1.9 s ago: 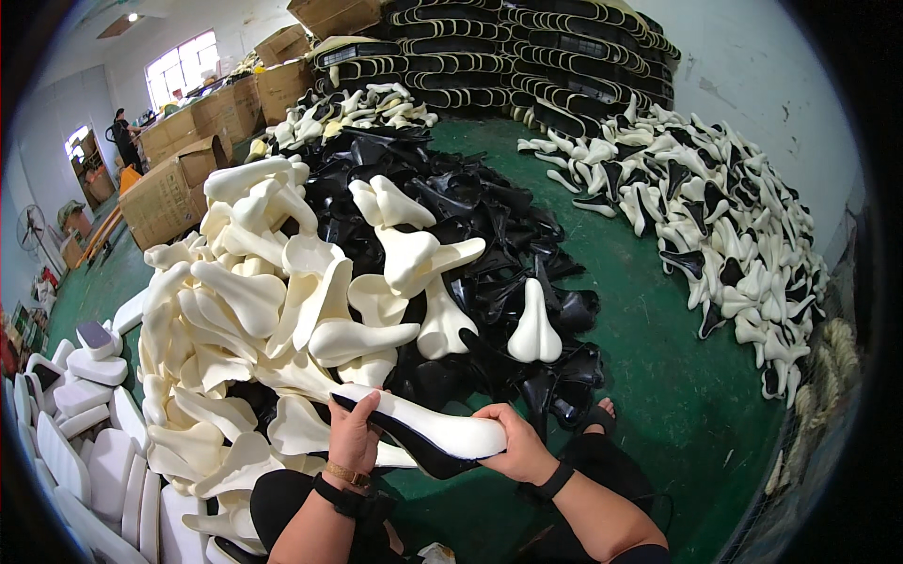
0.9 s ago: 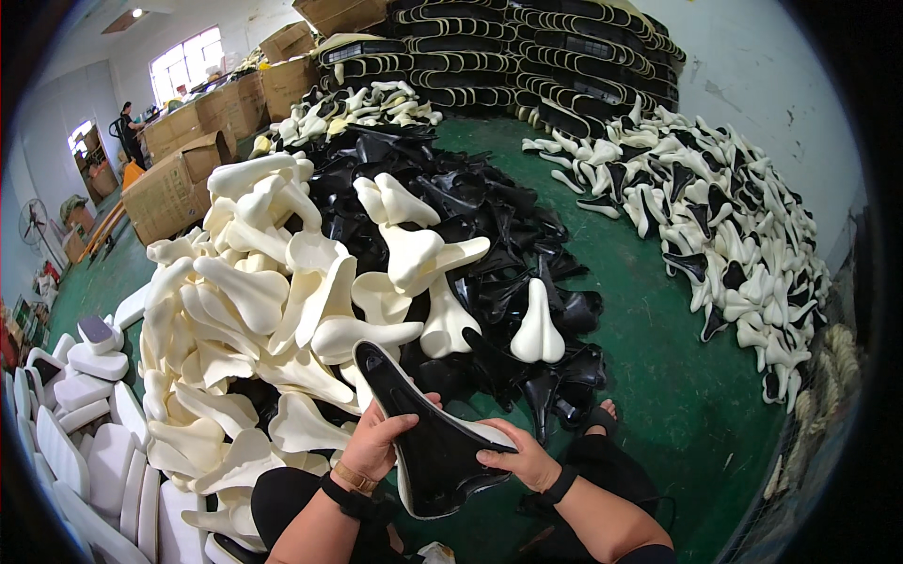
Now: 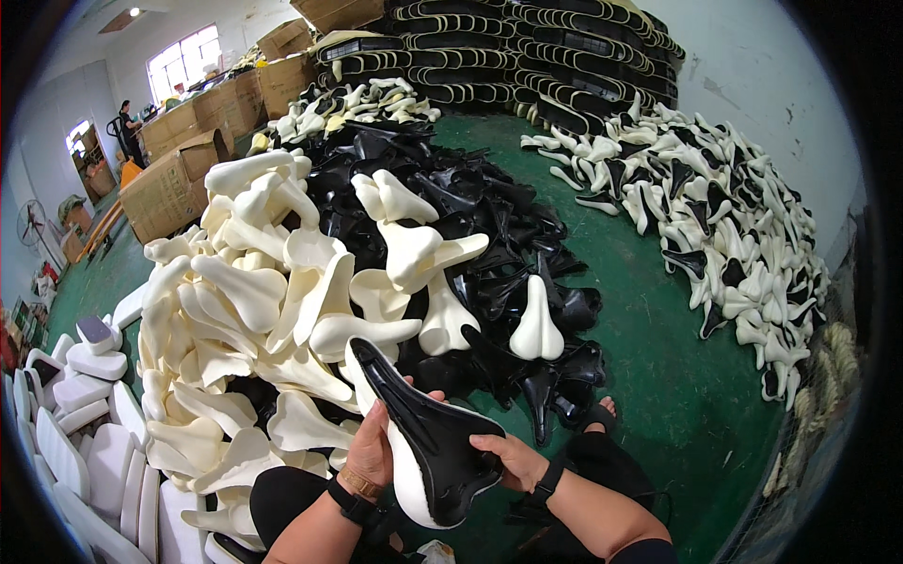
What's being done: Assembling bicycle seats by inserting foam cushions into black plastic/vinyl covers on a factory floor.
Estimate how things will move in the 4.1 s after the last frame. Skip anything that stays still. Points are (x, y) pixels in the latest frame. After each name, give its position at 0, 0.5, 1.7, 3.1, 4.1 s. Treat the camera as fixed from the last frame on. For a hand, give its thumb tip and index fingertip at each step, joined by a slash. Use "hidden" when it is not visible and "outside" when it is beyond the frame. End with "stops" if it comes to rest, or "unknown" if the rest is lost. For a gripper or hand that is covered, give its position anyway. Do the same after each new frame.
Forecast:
white foam seat cushion: (406, 451) (408, 455) (397, 445) (755, 112) hidden
black plastic seat shell: (436, 440) (439, 441) (425, 437) (760, 133) hidden
left hand: (375, 395)/(416, 381) (395, 403)/(416, 393) (390, 400)/(412, 403) (422, 406)/(413, 378) (439, 427)/(441, 410)
right hand: (471, 436)/(451, 433) (459, 448)/(443, 450) (462, 440)/(465, 434) (756, 246)/(742, 239) (515, 375)/(538, 335)

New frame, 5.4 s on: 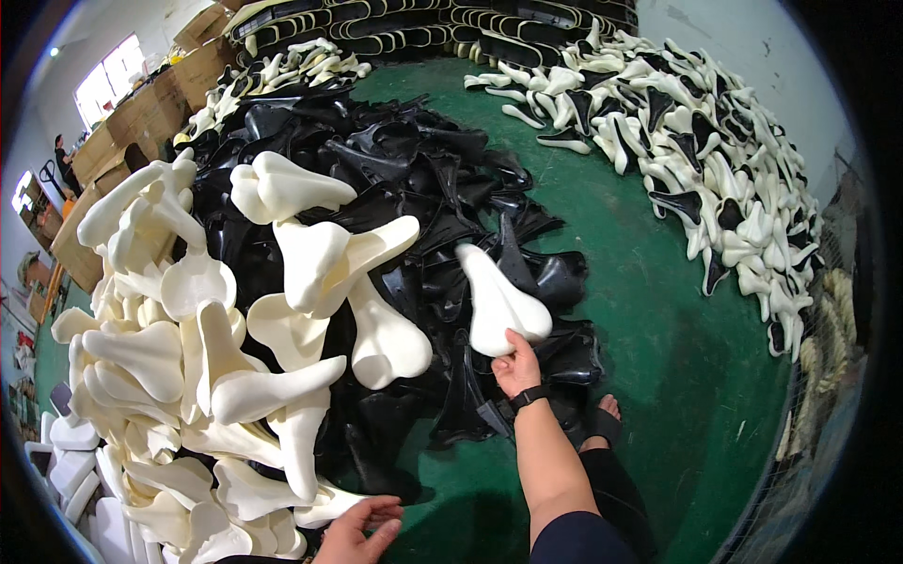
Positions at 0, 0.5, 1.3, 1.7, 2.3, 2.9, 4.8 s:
white foam seat cushion: (499, 306) (315, 470) (321, 493) (339, 517) (374, 540) (375, 545) (364, 549)
black plastic seat shell: (460, 399) (460, 399) (452, 397) (569, 284) outside outside outside
left hand: (395, 524)/(392, 499) (230, 485)/(248, 452) (293, 485)/(283, 461) (287, 503)/(273, 464) (308, 494)/(346, 474) (321, 497)/(359, 474) (325, 514)/(329, 496)
right hand: (505, 336)/(505, 332) (379, 468)/(358, 456) (479, 402)/(471, 387) (593, 334)/(562, 318) outside/(466, 558) outside/(449, 563) outside/(431, 512)

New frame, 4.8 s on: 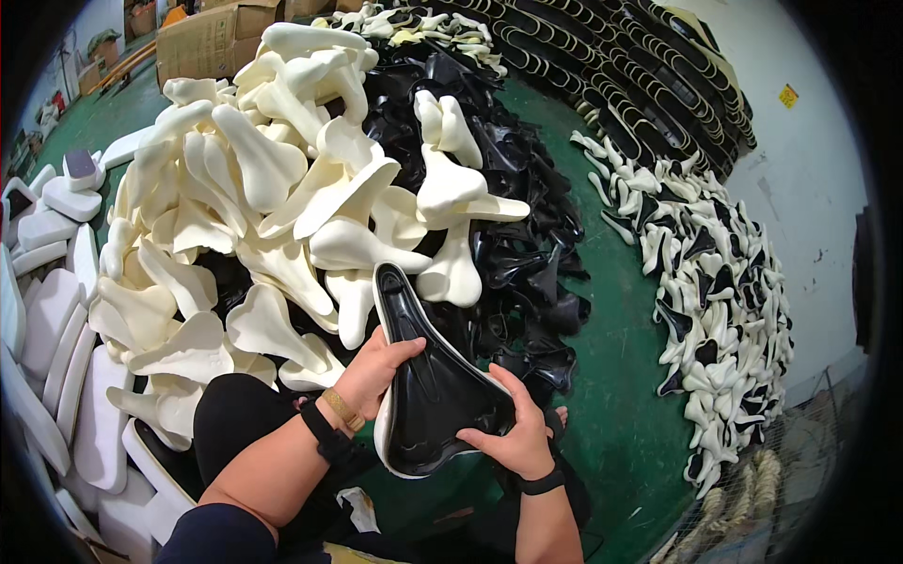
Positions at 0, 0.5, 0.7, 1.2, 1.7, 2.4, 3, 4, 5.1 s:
white foam seat cushion: (416, 388) (412, 381) (412, 379) (398, 391) (514, 474) hidden hidden hidden hidden
black plastic seat shell: (435, 388) (429, 381) (428, 379) (418, 389) (529, 451) hidden hidden hidden hidden
white foam seat cushion: (313, 372) (313, 372) (313, 372) (313, 372) (313, 372) (313, 372) (349, 373) (435, 363) (430, 389)
left hand: (423, 338)/(425, 330) (411, 334)/(415, 325) (412, 335)/(414, 324) (368, 289)/(368, 269) (382, 311)/(355, 268) (369, 297)/(365, 276) (378, 319)/(378, 299) (411, 384)/(402, 357) (425, 330)/(440, 341)
right hand: (460, 437)/(502, 361) (484, 414)/(475, 378) (481, 413)/(478, 376) (487, 428)/(482, 381) (587, 424)/(576, 426) (423, 384)/(422, 384) (363, 402)/(363, 393) (471, 373)/(486, 373) (563, 402)/(561, 389)

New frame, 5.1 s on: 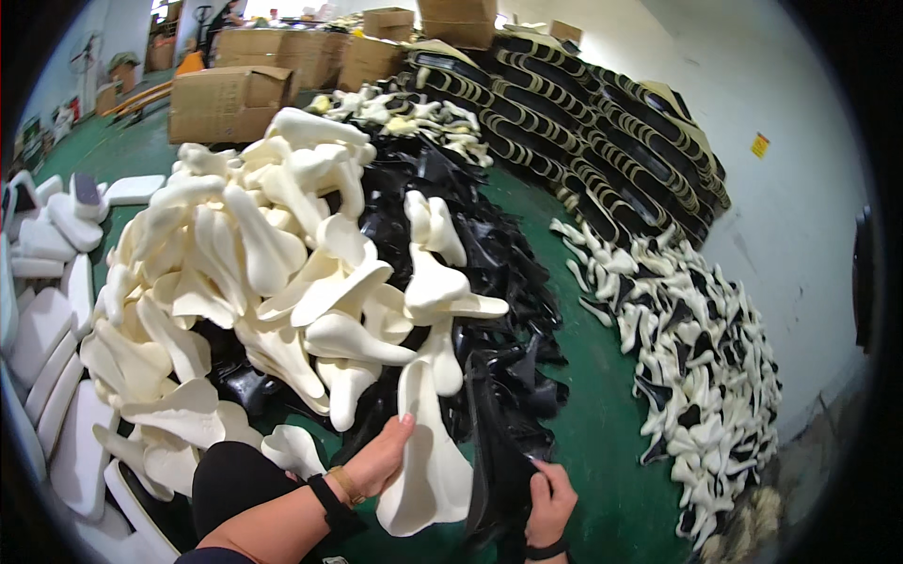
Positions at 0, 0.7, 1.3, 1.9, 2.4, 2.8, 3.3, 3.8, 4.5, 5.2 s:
white foam seat cushion: (423, 462) (403, 460) (420, 439) (406, 449) (397, 456) (392, 465) (389, 471) (388, 472) (409, 452) (452, 455)
black plastic seat shell: (498, 458) (443, 469) (448, 490) (503, 485) (468, 485) (448, 472) (442, 469) (441, 470) (430, 463) (422, 467)
left hand: (409, 417)/(422, 426) (405, 416)/(428, 421) (407, 417)/(422, 422) (383, 394)/(409, 403) (395, 405)/(413, 411) (402, 414)/(422, 422) (403, 419)/(426, 425) (403, 417)/(428, 425) (431, 438)/(425, 422) (406, 430)/(411, 427)
right hand: (535, 475)/(533, 464) (494, 477)/(494, 468) (505, 504)/(499, 496) (550, 493)/(532, 488) (515, 488)/(512, 479) (495, 481)/(497, 469) (487, 477)/(488, 466) (486, 477)/(487, 467) (482, 472)/(482, 461) (466, 466)/(482, 445)

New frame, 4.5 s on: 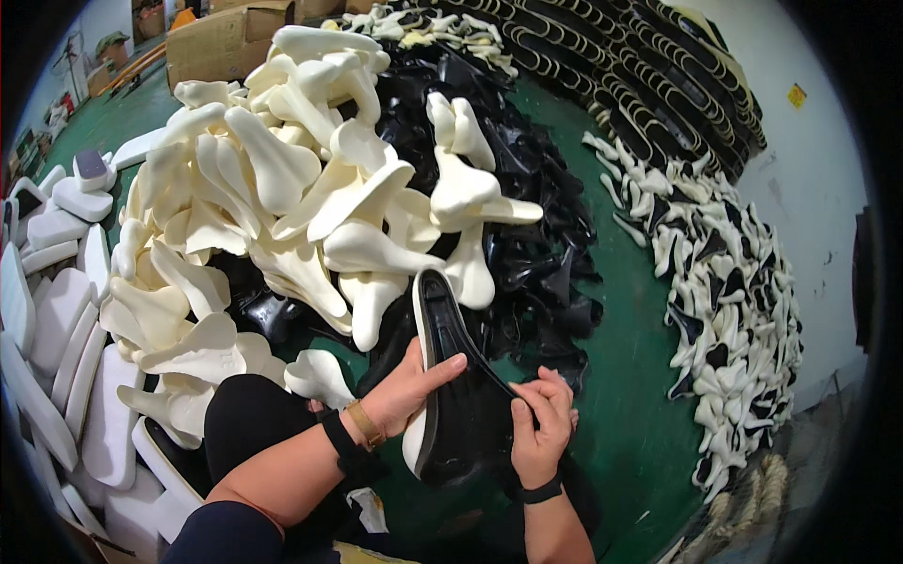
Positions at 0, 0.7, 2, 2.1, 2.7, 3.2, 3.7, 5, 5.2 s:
white foam seat cushion: (420, 388) (435, 392) (470, 341) (471, 351) (423, 412) hidden hidden hidden hidden
black plastic seat shell: (459, 388) (449, 393) (478, 342) (482, 352) (441, 411) hidden hidden hidden hidden
thin pale string: hidden hidden hidden hidden hidden hidden hidden (595, 353) (633, 419)
left hand: (460, 359)/(454, 340) (433, 350)/(438, 346) (472, 419)/(445, 323) (476, 426)/(446, 334) (402, 319)/(397, 299) (446, 359)/(444, 328) (439, 374)/(439, 353) (447, 379)/(448, 349) (454, 381)/(456, 352)
right hand: (516, 401)/(516, 387) (498, 392)/(516, 368) (510, 395)/(526, 362) (523, 388)/(533, 361) (498, 437)/(488, 411) (758, 370)/(755, 357) (522, 353)/(518, 354) (641, 373)/(633, 365) (682, 499)/(679, 494)

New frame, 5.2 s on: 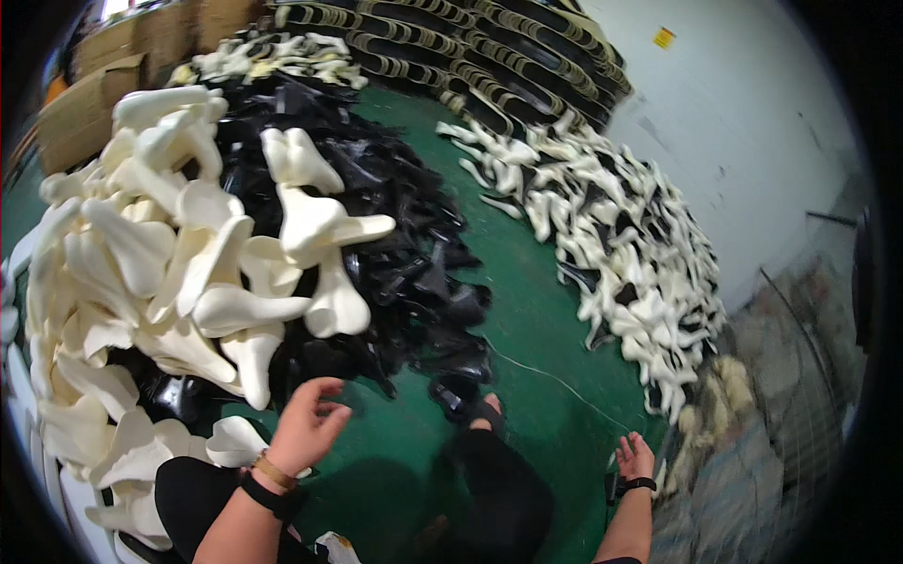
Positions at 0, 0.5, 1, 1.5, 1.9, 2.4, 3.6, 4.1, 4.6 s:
white foam seat cushion: (237, 443) (237, 443) (237, 443) (237, 443) (237, 443) (245, 455) (348, 420) (343, 397) (350, 409)
black plastic seat shell: (457, 361) (457, 361) (457, 361) (457, 361) (457, 361) (457, 361) (457, 378) (372, 364) (363, 378)
thin pale string: (557, 381) (597, 500) (573, 510) hidden hidden hidden hidden hidden hidden
left hand: (346, 414)/(338, 385) (327, 409)/(327, 386) (318, 411)/(318, 388) (331, 419)/(325, 398) (329, 453)/(319, 441) (282, 477)/(280, 469) (289, 368)/(302, 368) (293, 347)/(311, 348) (293, 350)/(323, 346)
right hand: (641, 436)/(635, 432) (687, 541)/(677, 548) (688, 503)/(684, 502) (641, 343)/(617, 322) (502, 335)/(500, 332) (471, 384)/(474, 377) (514, 404)/(482, 384) (414, 435)/(407, 409) (395, 445)/(392, 423)

